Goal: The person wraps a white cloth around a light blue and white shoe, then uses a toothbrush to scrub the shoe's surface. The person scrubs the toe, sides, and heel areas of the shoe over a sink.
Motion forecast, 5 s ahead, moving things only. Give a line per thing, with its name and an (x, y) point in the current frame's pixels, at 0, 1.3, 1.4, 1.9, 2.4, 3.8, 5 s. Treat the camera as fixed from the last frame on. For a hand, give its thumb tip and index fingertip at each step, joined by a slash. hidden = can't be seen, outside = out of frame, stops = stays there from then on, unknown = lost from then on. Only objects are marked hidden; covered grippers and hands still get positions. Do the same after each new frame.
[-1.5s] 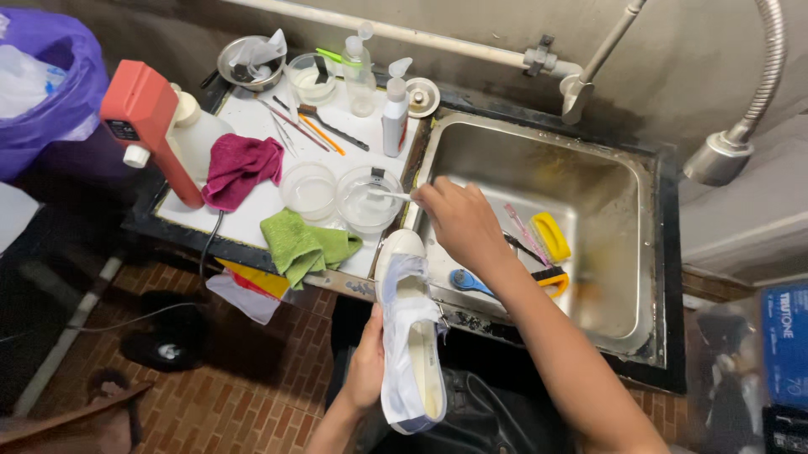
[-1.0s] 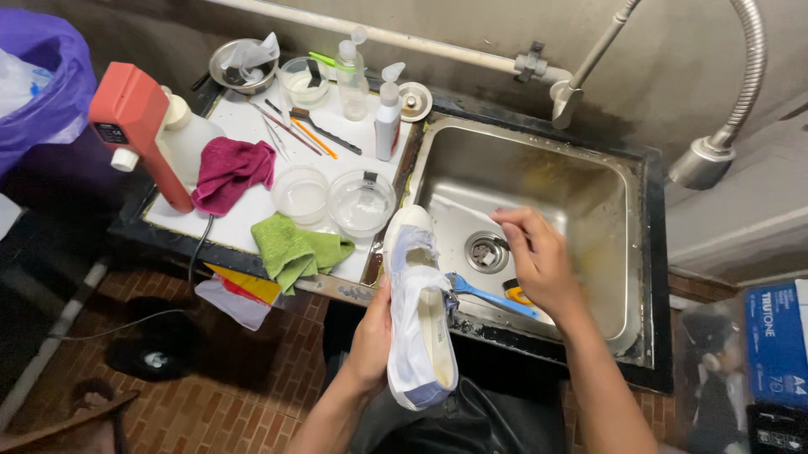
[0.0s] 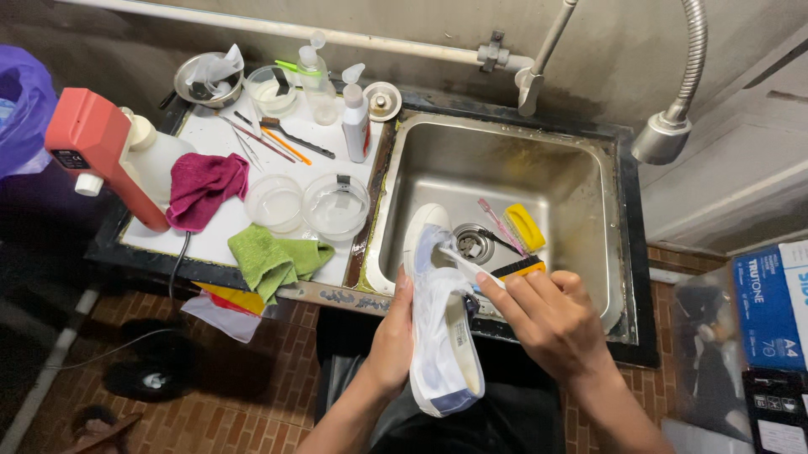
light blue and white shoe covered with white tissue: (439, 311) (418, 317) (413, 317) (412, 322) (400, 329) (421, 285) (394, 284)
white toothbrush: (480, 272) (499, 291) (505, 282) (491, 275) (475, 276) (463, 284) (443, 189)
left hand: (406, 283)/(437, 260) (389, 295)/(437, 289) (385, 295)/(443, 319) (386, 296)/(443, 308) (373, 303)/(435, 321) (393, 273)/(393, 231) (364, 276)/(363, 238)
right hand: (507, 291)/(482, 279) (528, 319)/(521, 304) (535, 315)/(527, 297) (519, 310)/(508, 295) (503, 304)/(489, 289) (499, 281)/(481, 285) (461, 194)/(448, 186)

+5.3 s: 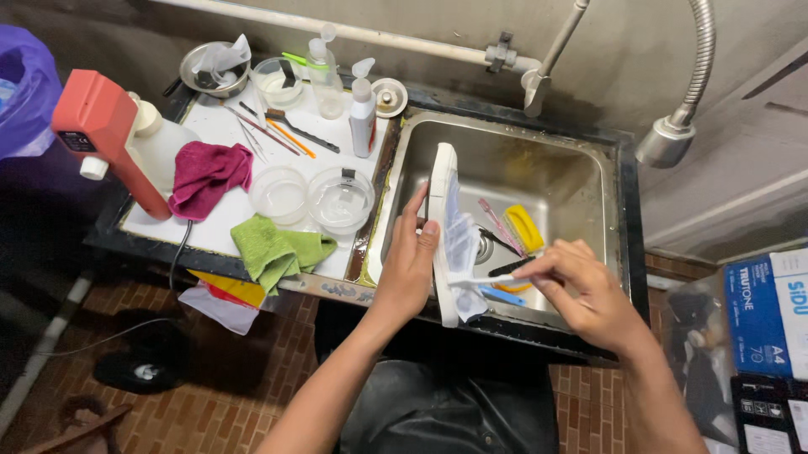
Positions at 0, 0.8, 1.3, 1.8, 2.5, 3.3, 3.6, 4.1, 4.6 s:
light blue and white shoe covered with white tissue: (456, 237) (471, 226) (458, 222) (476, 223) (453, 226) (460, 225) (456, 223) (450, 225) (462, 214)
white toothbrush: (500, 279) (522, 280) (513, 301) (368, 195) (495, 214) (524, 289) (526, 291) (519, 272) (355, 204)
left hand: (431, 224)/(426, 187) (444, 210)/(443, 177) (426, 207)/(429, 182) (438, 234)/(432, 216) (432, 211)/(430, 188) (430, 215)/(436, 192) (428, 216)/(435, 193) (423, 211)/(429, 190) (439, 250)/(436, 222)
right hand: (535, 281)/(520, 279) (562, 287)/(545, 287) (553, 301)/(535, 304) (382, 207)/(381, 203) (515, 224)/(505, 217) (551, 291)/(540, 292) (555, 293)/(540, 297) (559, 274)/(541, 274) (366, 210)/(363, 204)

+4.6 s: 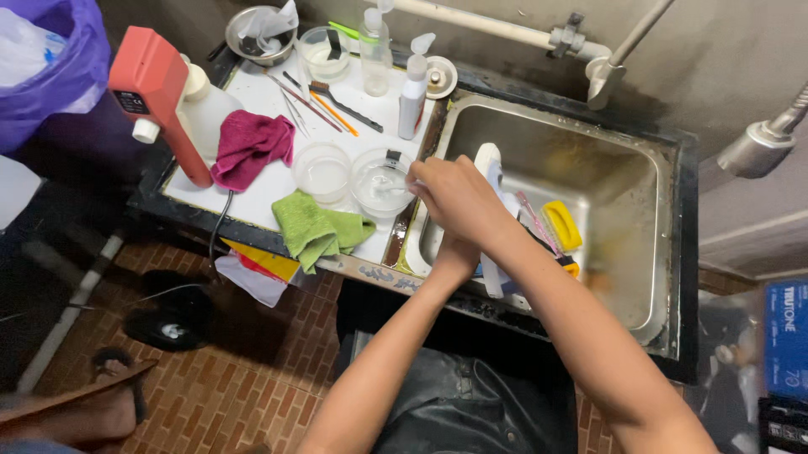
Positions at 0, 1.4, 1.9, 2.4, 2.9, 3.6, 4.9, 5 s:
light blue and white shoe covered with white tissue: (505, 206) (496, 215) (491, 216) (497, 249) (489, 219) stops
white toothbrush: (407, 188) (553, 252) (573, 208) (422, 179) (543, 208) (549, 213) (598, 223) (544, 199)
left hand: (477, 240)/(476, 211) (468, 208)/(471, 189) (467, 205)/(467, 190) (474, 224)/(454, 196) (459, 207)/(461, 198) (460, 204)/(472, 190) (456, 207)/(459, 192) (463, 203)/(461, 192)
right hand: (417, 194)/(414, 188) (578, 273)/(562, 268) (602, 231)/(592, 224) (431, 192)/(431, 185) (573, 223)/(555, 214) (583, 236)/(567, 227) (633, 249)/(610, 239) (578, 220)/(558, 208)

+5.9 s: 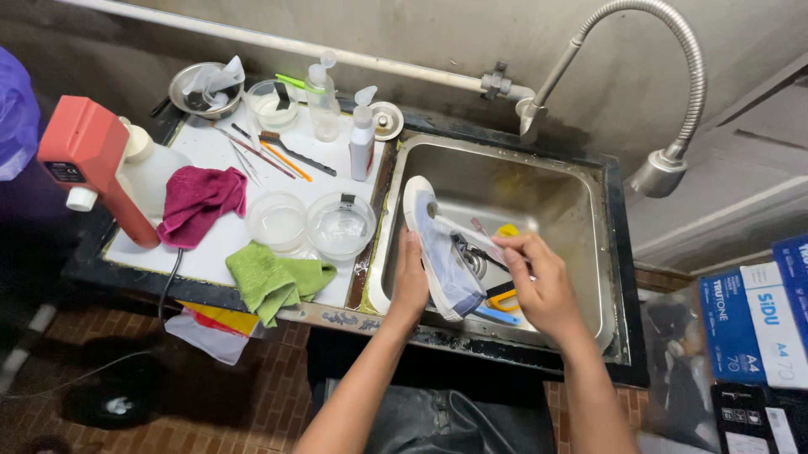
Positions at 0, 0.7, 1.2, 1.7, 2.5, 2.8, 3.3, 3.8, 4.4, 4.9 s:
light blue and white shoe covered with white tissue: (438, 250) (440, 247) (442, 249) (448, 260) (436, 243) (436, 243) (437, 244) (435, 243) (456, 257) (442, 245)
white toothbrush: (482, 238) (491, 246) (499, 220) (373, 221) (501, 245) (498, 252) (503, 253) (498, 249) (530, 227) (525, 229)
left hand: (413, 241)/(413, 229) (413, 246)/(416, 227) (414, 250)/(416, 228) (426, 248)/(419, 232) (408, 245)/(410, 216) (406, 245)/(411, 217) (409, 246)/(414, 218) (407, 246)/(413, 217) (427, 256)/(447, 228) (417, 248)/(425, 218)
right hand: (511, 255)/(495, 247) (520, 272)/(503, 263) (526, 249)/(512, 238) (398, 233)/(388, 231) (527, 277)/(510, 262) (526, 287)/(510, 271) (530, 287)/(512, 271) (523, 276)/(507, 264) (565, 235)/(547, 234) (551, 254)/(543, 246)

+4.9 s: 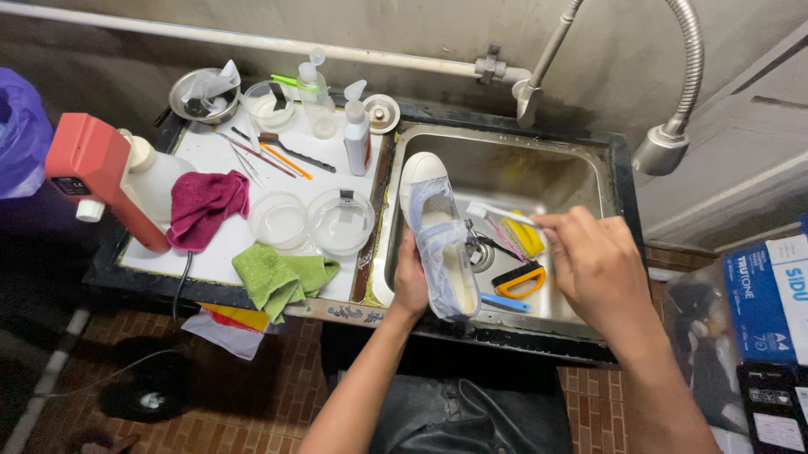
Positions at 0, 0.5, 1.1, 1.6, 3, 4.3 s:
light blue and white shoe covered with white tissue: (439, 237) (431, 248) (437, 238) (435, 238) (418, 235) (415, 222)
white toothbrush: (518, 218) (359, 229) (502, 233) (516, 243) (480, 277) (393, 238)
left hand: (414, 241)/(422, 211) (410, 237)/(409, 228) (410, 234)/(424, 217) (410, 235)/(432, 223) (397, 238)/(443, 230) (405, 240)/(415, 224)
right hand: (545, 242)/(537, 234) (381, 231)/(379, 237) (526, 246)/(515, 244) (543, 261)/(531, 252) (504, 307)/(494, 296) (423, 258)/(411, 250)

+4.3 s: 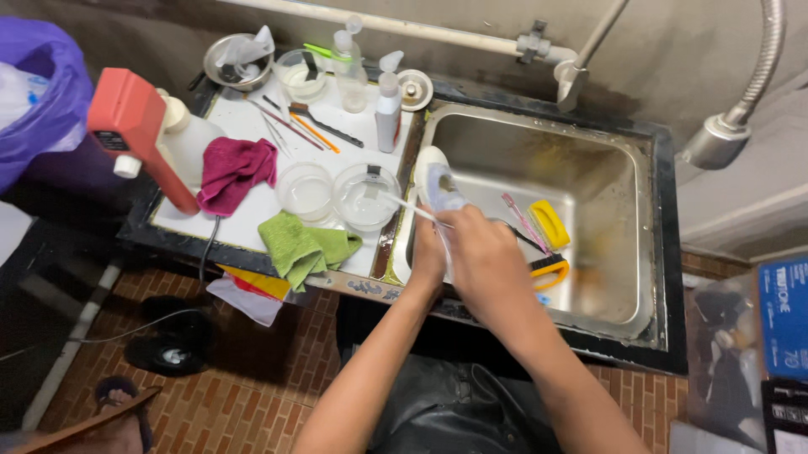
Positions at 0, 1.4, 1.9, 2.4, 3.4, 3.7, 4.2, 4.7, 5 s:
light blue and white shoe covered with white tissue: (442, 202) (452, 219) (438, 209) (443, 212) (441, 211) (440, 211) (435, 206) (452, 205) (463, 215)
white toothbrush: (422, 213) (446, 194) (440, 189) (480, 270) (471, 266) (475, 272) (509, 284) (484, 246) (382, 202)
left hand: (431, 218)/(442, 204) (428, 209)/(430, 194) (428, 204)/(446, 186) (423, 219)/(464, 192) (423, 221)/(470, 191) (419, 218)/(468, 191) (413, 216)/(454, 189) (433, 218)/(443, 197) (425, 216)/(449, 200)
right hand: (452, 236)/(439, 227) (475, 219)/(467, 214) (465, 212)/(452, 204) (503, 305)/(497, 291) (492, 308)/(482, 288) (502, 317)/(489, 294) (532, 320)/(520, 303) (520, 289)/(503, 268) (404, 226)/(388, 218)

